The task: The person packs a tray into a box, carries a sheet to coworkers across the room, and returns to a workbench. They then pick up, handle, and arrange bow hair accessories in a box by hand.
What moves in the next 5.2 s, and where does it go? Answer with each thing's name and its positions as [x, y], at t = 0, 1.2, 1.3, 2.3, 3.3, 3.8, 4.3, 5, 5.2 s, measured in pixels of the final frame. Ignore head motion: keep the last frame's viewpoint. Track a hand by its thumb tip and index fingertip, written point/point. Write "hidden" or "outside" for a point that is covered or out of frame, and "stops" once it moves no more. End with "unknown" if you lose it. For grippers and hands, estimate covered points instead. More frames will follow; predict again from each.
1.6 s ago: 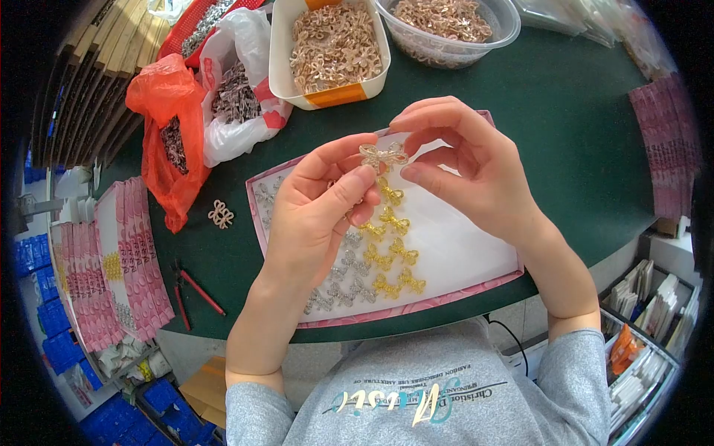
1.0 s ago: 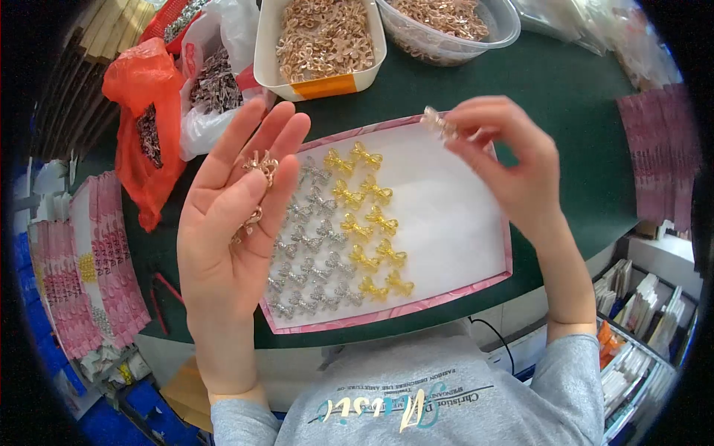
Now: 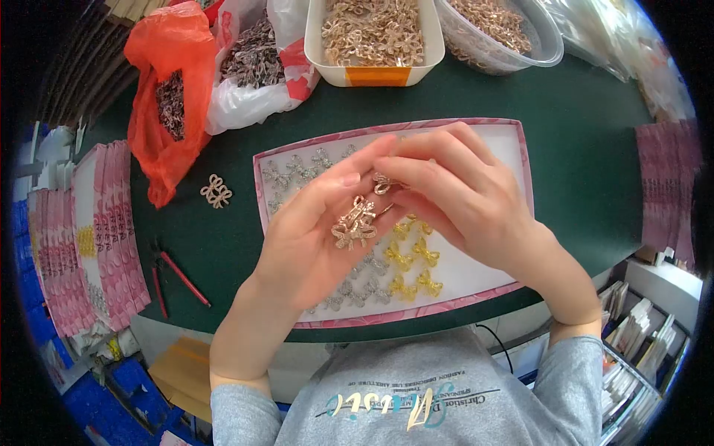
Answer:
rose-gold bow hair clip: [385, 183] [432, 193] [427, 185] [423, 180] [449, 200] [486, 194] [506, 180] [469, 146] [452, 136]
rose-gold bow hair clip: [359, 212] [365, 205] [360, 202] [356, 200] [336, 188] [325, 182] [322, 162] [323, 174] [330, 164]
rose-gold bow hair clip: [350, 233] hidden hidden hidden hidden [310, 215] [312, 211] [311, 216] [320, 220]
left hand: [352, 179]/[391, 150] [408, 208]/[417, 171] [401, 203]/[410, 166] [399, 196]/[405, 155] [397, 209]/[408, 162] [333, 210]/[339, 119] [324, 159]/[346, 121] [317, 149]/[362, 136] [319, 153]/[371, 140]
right hand: [411, 200]/[393, 164] [453, 183]/[435, 175] [452, 193]/[433, 165] [445, 198]/[434, 158] [465, 224]/[470, 210] [498, 218]/[505, 192] [515, 202]/[519, 182] [492, 174]/[486, 153] [474, 160]/[469, 144]

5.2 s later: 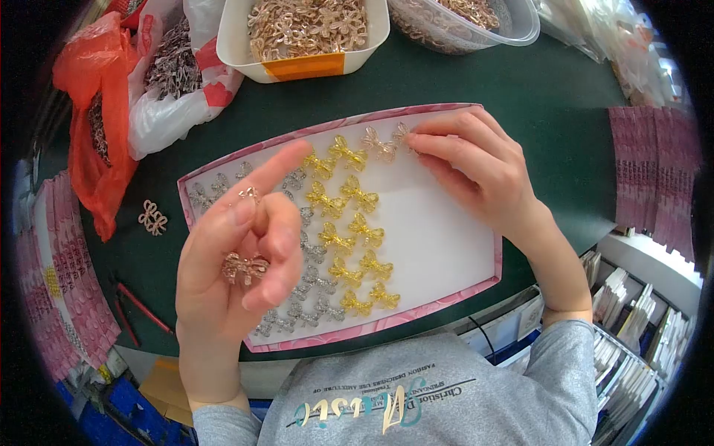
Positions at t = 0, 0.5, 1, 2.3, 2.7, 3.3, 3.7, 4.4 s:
rose-gold bow hair clip: [403, 136] [403, 134] [403, 140] [411, 149] stops
rose-gold bow hair clip: [248, 195] [316, 234] [337, 229] [356, 209] stops
rose-gold bow hair clip: [244, 268] [296, 288] [305, 289] hidden hidden hidden hidden hidden
left hand: [228, 189]/[299, 153] [283, 208]/[351, 187] [300, 204]/[362, 191] [328, 240]/[334, 175] [334, 239]/[338, 179] stops
right hand: [432, 160]/[425, 142] [431, 155]/[427, 141] [420, 192]/[423, 158] [394, 220]/[377, 185] [391, 219]/[376, 184] [387, 223]/[368, 183] [387, 223]/[368, 183] [387, 227]/[376, 191]

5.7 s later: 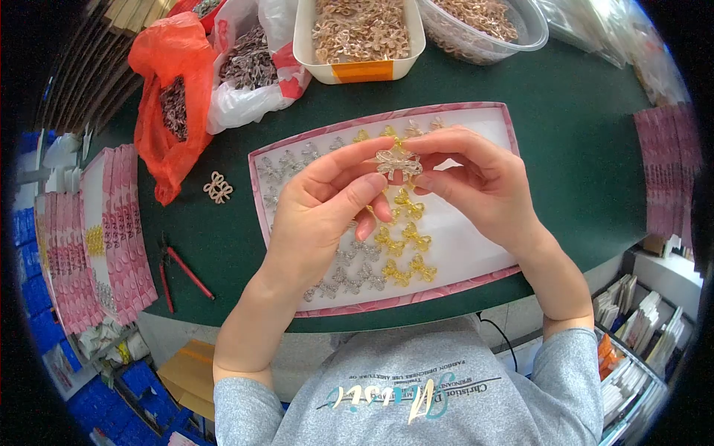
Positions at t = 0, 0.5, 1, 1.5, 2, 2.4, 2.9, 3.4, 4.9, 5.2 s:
rose-gold bow hair clip: [398, 164] [398, 166] [398, 166] [400, 166] [399, 166] [400, 166] [400, 166] [399, 167] [427, 160] [431, 163]
left hand: [378, 178]/[382, 140] [376, 180]/[388, 149] [376, 180]/[386, 148] [377, 181]/[387, 148] [377, 182]/[387, 150] [378, 183]/[384, 146] [379, 181]/[384, 147] [378, 181]/[384, 147] [350, 203]/[354, 122] [357, 220]/[352, 118]
right hand: [426, 180]/[412, 145] [426, 182]/[414, 137] [425, 184]/[414, 135] [426, 184]/[414, 135] [425, 183]/[413, 138] [428, 182]/[417, 149] [428, 180]/[417, 146] [428, 182]/[416, 150] [457, 206]/[450, 171] [456, 204]/[454, 178]

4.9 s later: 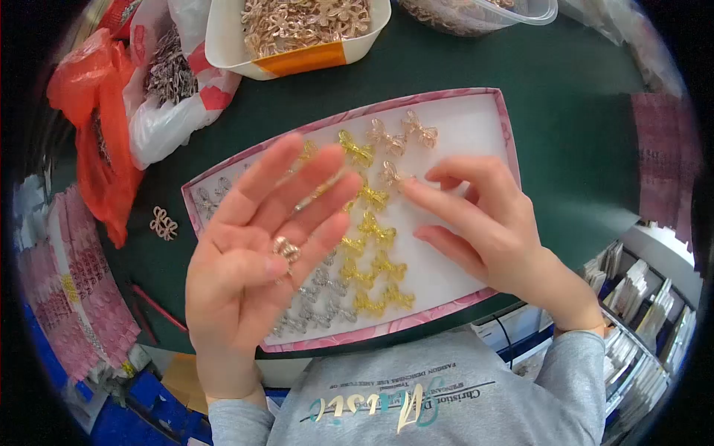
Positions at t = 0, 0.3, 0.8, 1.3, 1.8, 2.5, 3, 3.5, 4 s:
rose-gold bow hair clip: [394, 176] [399, 179] [377, 180] [383, 182] [276, 215] [182, 249] stops
rose-gold bow hair clip: [286, 252] [286, 265] [230, 259] [215, 270] [224, 263] [241, 251] [356, 317] [559, 224] [561, 223]
left hand: [287, 276]/[288, 139] [298, 300]/[284, 136] [211, 266]/[211, 150] [202, 286]/[181, 158] [225, 365]/[276, 291] [75, 276]/[110, 192] [208, 316]/[411, 255] [520, 353]/[541, 295] [554, 349]/[556, 307]
right hand: [434, 230]/[424, 194] [432, 230]/[430, 204] [401, 202]/[400, 182] [403, 205]/[402, 185] [375, 200]/[353, 191] [244, 274]/[202, 222] [390, 367]/[377, 376] [577, 271]/[590, 264] [554, 323]/[567, 322]

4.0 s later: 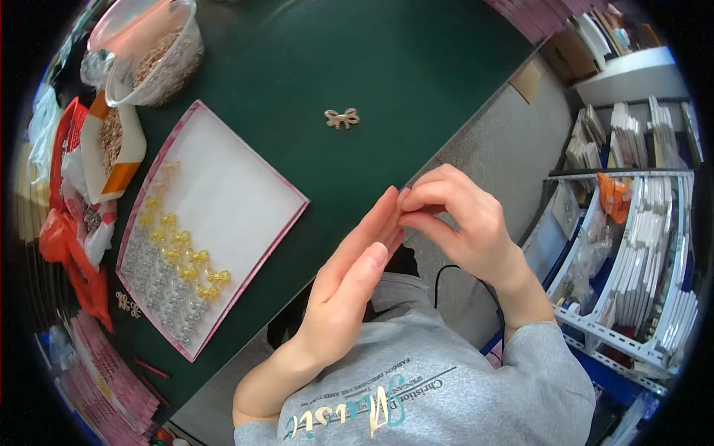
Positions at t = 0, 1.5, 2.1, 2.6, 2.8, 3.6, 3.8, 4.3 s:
left hand: [380, 247]/[387, 196] [437, 230]/[432, 172] [435, 226]/[429, 171] unknown
right hand: [409, 216]/[416, 201] [446, 209]/[462, 196] [446, 208]/[464, 192] [449, 211]/[470, 189] [451, 212]/[473, 187] [459, 214]/[479, 196] [463, 217]/[485, 202] [499, 260]/[499, 216]

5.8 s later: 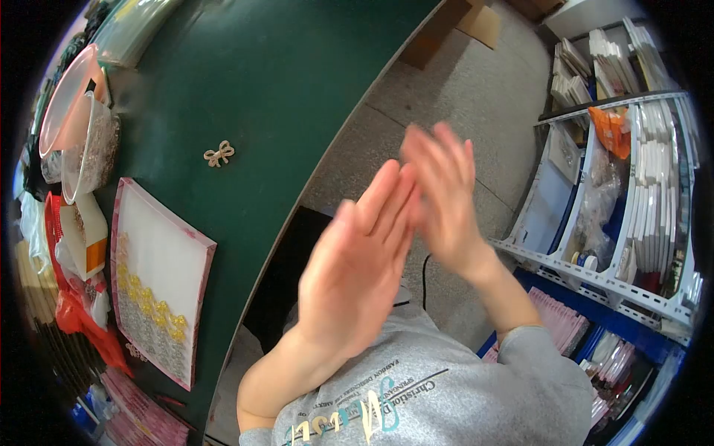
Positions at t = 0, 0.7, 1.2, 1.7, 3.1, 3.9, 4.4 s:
left hand: [346, 206]/[397, 166] [402, 206]/[394, 165] [412, 195]/[405, 157] [399, 184]/[411, 173] [418, 193]/[421, 182] [365, 163]/[407, 147] [342, 172]/[406, 152]
right hand: [429, 184]/[422, 149] [461, 170]/[437, 154] [474, 175]/[426, 166] [463, 191]/[418, 184] [457, 187]/[433, 183] [483, 173]/[450, 161] [446, 141]/[452, 107]

